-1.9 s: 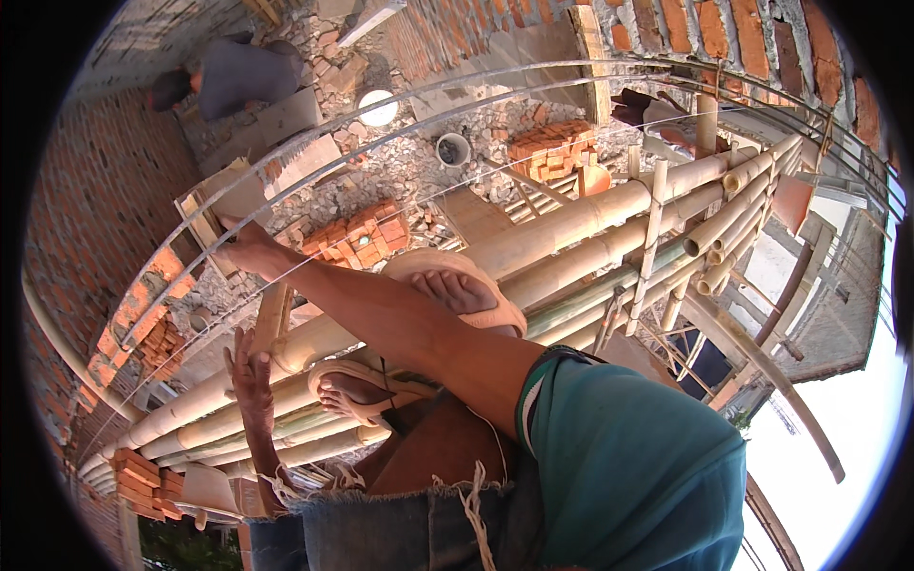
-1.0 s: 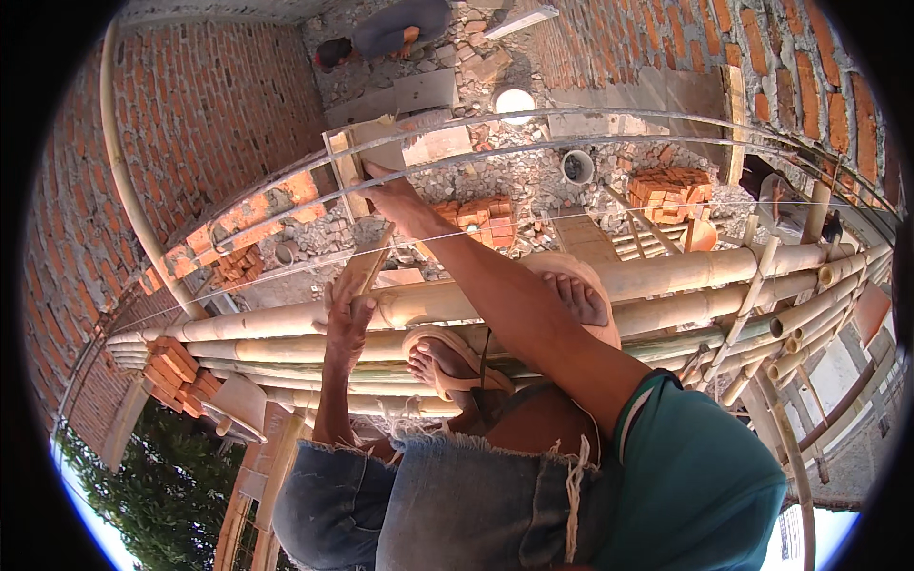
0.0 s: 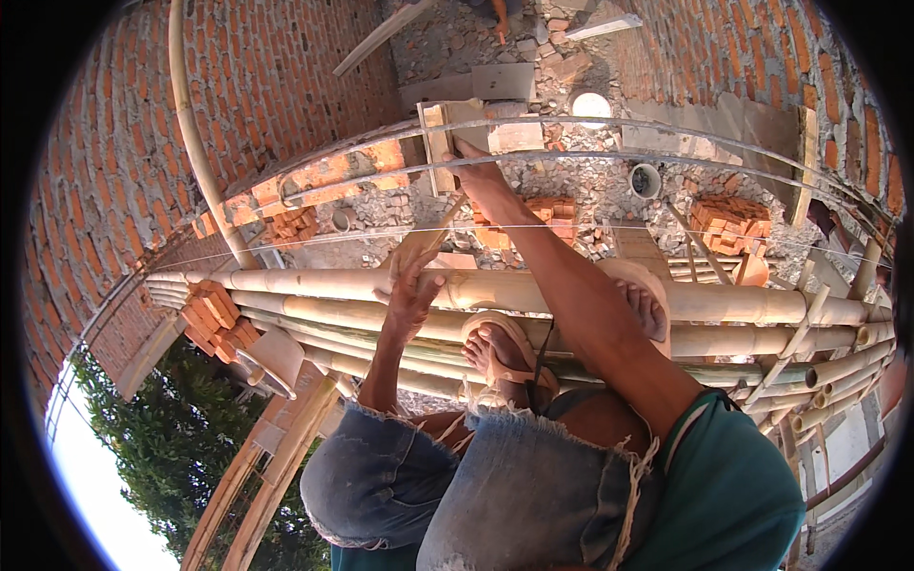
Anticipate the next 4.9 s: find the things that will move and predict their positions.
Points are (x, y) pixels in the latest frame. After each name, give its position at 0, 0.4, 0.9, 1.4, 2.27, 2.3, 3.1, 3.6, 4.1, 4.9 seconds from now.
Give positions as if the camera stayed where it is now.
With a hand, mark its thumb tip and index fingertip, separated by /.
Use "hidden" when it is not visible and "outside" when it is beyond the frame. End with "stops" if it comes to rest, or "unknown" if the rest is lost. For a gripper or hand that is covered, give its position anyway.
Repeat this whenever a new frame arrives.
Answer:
left hand: (447, 279)/(435, 252) (445, 279)/(434, 252) (444, 279)/(432, 254) (446, 240)/(413, 219) (451, 198)/(441, 181) (451, 198)/(441, 179) (445, 194)/(441, 180) (307, 464)/(339, 407) outside (439, 271)/(430, 259)

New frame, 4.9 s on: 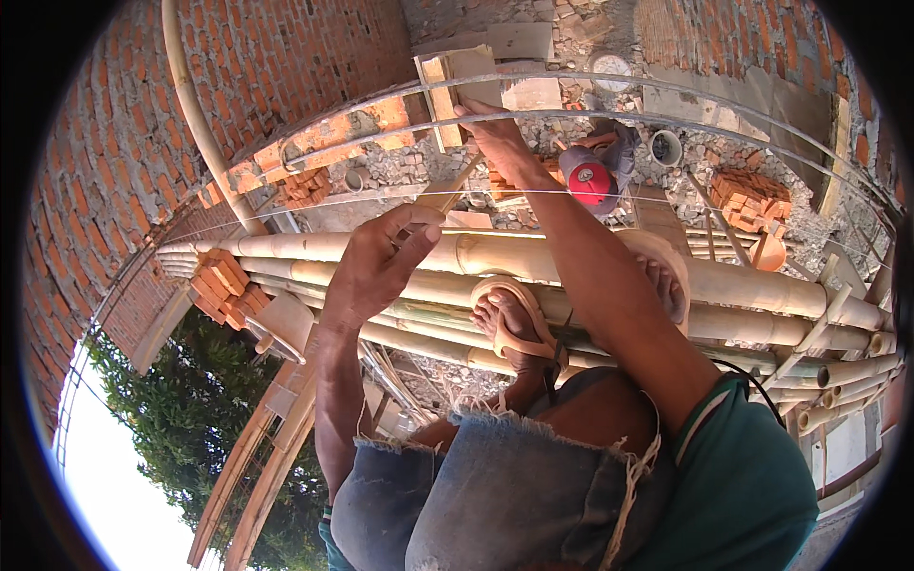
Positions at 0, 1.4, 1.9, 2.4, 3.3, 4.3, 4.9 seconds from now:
left hand: (444, 236)/(435, 223) (463, 150)/(459, 144) (476, 158)/(472, 151) (505, 163)/(488, 151) (470, 137)/(465, 145) (459, 140)/(462, 139) (455, 139)/(459, 137)
right hand: (451, 111)/(450, 102) (461, 102)/(472, 88) (465, 101)/(474, 87) (466, 101)/(472, 84) stops

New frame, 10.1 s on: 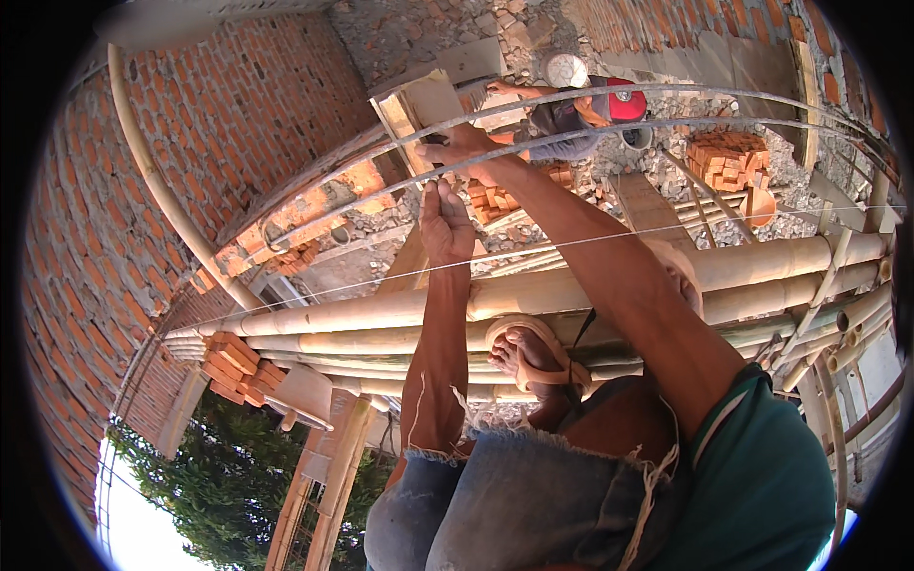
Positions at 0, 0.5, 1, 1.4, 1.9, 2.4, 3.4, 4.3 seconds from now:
left hand: (428, 186)/(430, 183) (423, 187)/(426, 182) (411, 188)/(421, 183) stops

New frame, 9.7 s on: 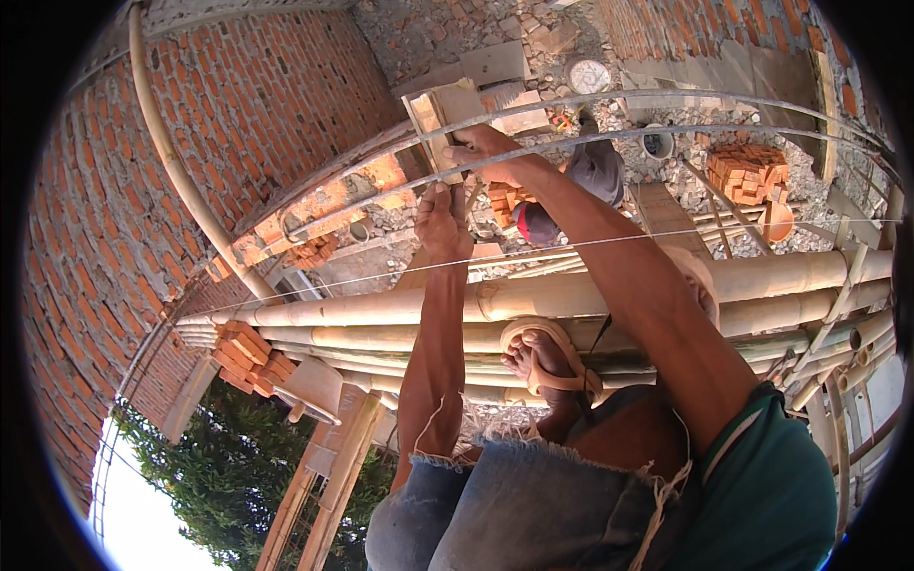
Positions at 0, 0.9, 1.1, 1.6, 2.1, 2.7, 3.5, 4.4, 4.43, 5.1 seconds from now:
left hand: (438, 186)/(439, 180) (438, 185)/(439, 181) (437, 185)/(438, 181) (441, 201)/(429, 195) (375, 285)/(349, 290) (389, 289)/(355, 291) stops

